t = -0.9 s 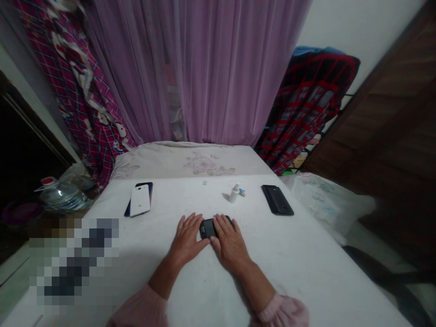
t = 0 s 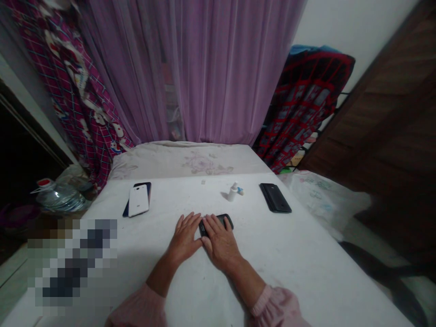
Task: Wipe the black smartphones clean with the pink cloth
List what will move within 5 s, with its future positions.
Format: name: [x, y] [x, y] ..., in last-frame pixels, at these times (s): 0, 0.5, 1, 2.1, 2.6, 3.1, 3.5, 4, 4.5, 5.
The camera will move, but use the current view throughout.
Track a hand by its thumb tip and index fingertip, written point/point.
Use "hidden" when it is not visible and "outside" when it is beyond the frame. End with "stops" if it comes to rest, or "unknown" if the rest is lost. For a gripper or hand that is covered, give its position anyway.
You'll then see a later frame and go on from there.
left hand: [201, 237]/[204, 218] [205, 237]/[203, 219] [200, 237]/[204, 218] [202, 235]/[202, 216] [196, 231]/[196, 213] [189, 230]/[203, 225] [199, 232]/[203, 224] stops
right hand: [202, 237]/[202, 219] [218, 227]/[219, 214] [202, 238]/[201, 221] [206, 238]/[204, 221] [220, 234]/[217, 218] [219, 233]/[217, 216] [204, 240]/[204, 221] [212, 233]/[214, 216] [211, 232]/[213, 216] [198, 234]/[201, 216]

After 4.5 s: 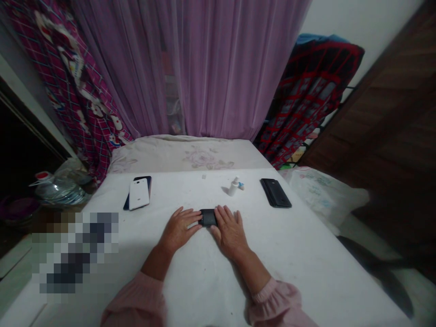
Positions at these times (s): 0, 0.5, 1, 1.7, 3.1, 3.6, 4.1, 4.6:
right hand: [211, 226]/[214, 210] [198, 227]/[202, 210] [218, 224]/[222, 209] [210, 241]/[214, 219] [207, 224]/[208, 207] [215, 219]/[218, 205] [219, 219]/[222, 206] [202, 228]/[205, 210]

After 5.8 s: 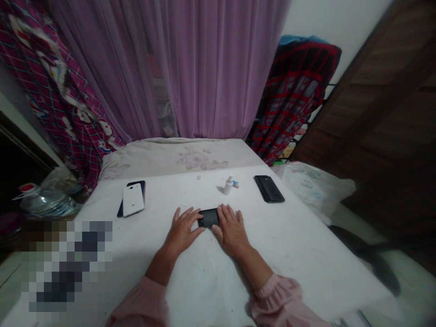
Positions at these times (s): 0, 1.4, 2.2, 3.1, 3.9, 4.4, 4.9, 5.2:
pink cloth: hidden [221, 216] [218, 216] [222, 218] [222, 216] [208, 215] [223, 215] [223, 216]
right hand: [213, 225]/[216, 208] [226, 213]/[220, 209] [213, 232]/[215, 214] [215, 230]/[219, 211] [214, 233]/[219, 212] [201, 235]/[204, 212] [215, 224]/[220, 207] [202, 227]/[206, 208]

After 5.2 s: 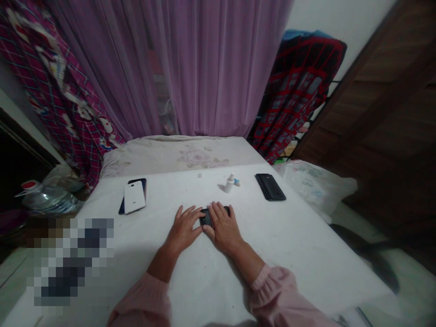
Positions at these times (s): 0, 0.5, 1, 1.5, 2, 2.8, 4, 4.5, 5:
pink cloth: [224, 213] [223, 215] [208, 214] [231, 217] [221, 212] [219, 208] [245, 207] [225, 211] [227, 212]
right hand: [203, 224]/[207, 206] [216, 231]/[221, 211] [204, 234]/[204, 213] [236, 218]/[230, 210] [216, 232]/[212, 213] [213, 228]/[210, 208] [250, 206]/[246, 197] [230, 223]/[222, 207] [234, 223]/[226, 209]

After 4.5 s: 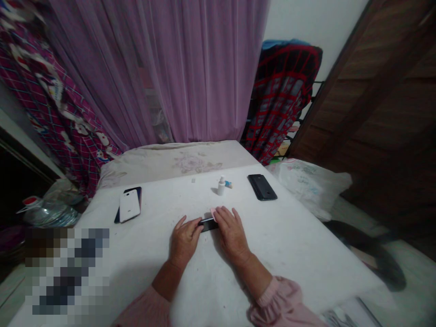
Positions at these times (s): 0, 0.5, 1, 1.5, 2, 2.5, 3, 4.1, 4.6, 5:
pink cloth: [216, 213] [218, 214] [206, 216] [235, 212] [224, 213] [220, 211] [223, 211] [201, 223] [206, 221] [204, 219]
left hand: [201, 225]/[204, 221] [201, 226]/[205, 223] [201, 225]/[204, 221] [195, 223]/[197, 216] [202, 232]/[197, 217] [202, 230]/[198, 216] [201, 233]/[196, 218] stops
right hand: [221, 225]/[213, 210] [225, 225]/[217, 211] [214, 226]/[205, 213] [240, 208]/[236, 204] [226, 223]/[221, 214] [224, 218]/[217, 211] [229, 218]/[223, 210] [204, 235]/[196, 230] [208, 226]/[201, 223] [204, 219]/[202, 219]

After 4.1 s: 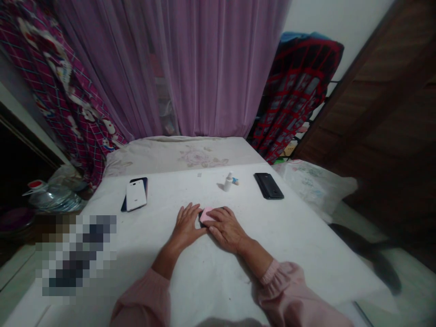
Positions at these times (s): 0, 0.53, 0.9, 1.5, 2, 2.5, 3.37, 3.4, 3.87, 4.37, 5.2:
small black smartphone: [214, 217] [214, 218] [214, 219] [214, 218] [214, 218] [216, 219] [212, 227] [211, 226] [211, 227] [208, 219] [209, 219]
pink cloth: [207, 216] [212, 215] [210, 213] [224, 208] [227, 219] [211, 222] [241, 215] [241, 215] [243, 220] [225, 203] [222, 210]
left hand: [205, 227]/[202, 211] [206, 230]/[203, 213] [204, 229]/[203, 213] [204, 229]/[203, 214] [205, 228]/[203, 213] [209, 234]/[206, 212] [202, 240]/[199, 219] [202, 240]/[199, 220] [202, 240]/[197, 222] [195, 224]/[195, 211] [197, 221]/[199, 220]
right hand: [211, 228]/[202, 223] [214, 220]/[207, 216] [210, 213]/[208, 213] [225, 206]/[222, 207] [231, 225]/[223, 219] [211, 230]/[203, 226] [244, 215]/[240, 210] [244, 214]/[241, 209] [243, 219]/[241, 215] [227, 201]/[226, 201] [225, 215]/[220, 210]

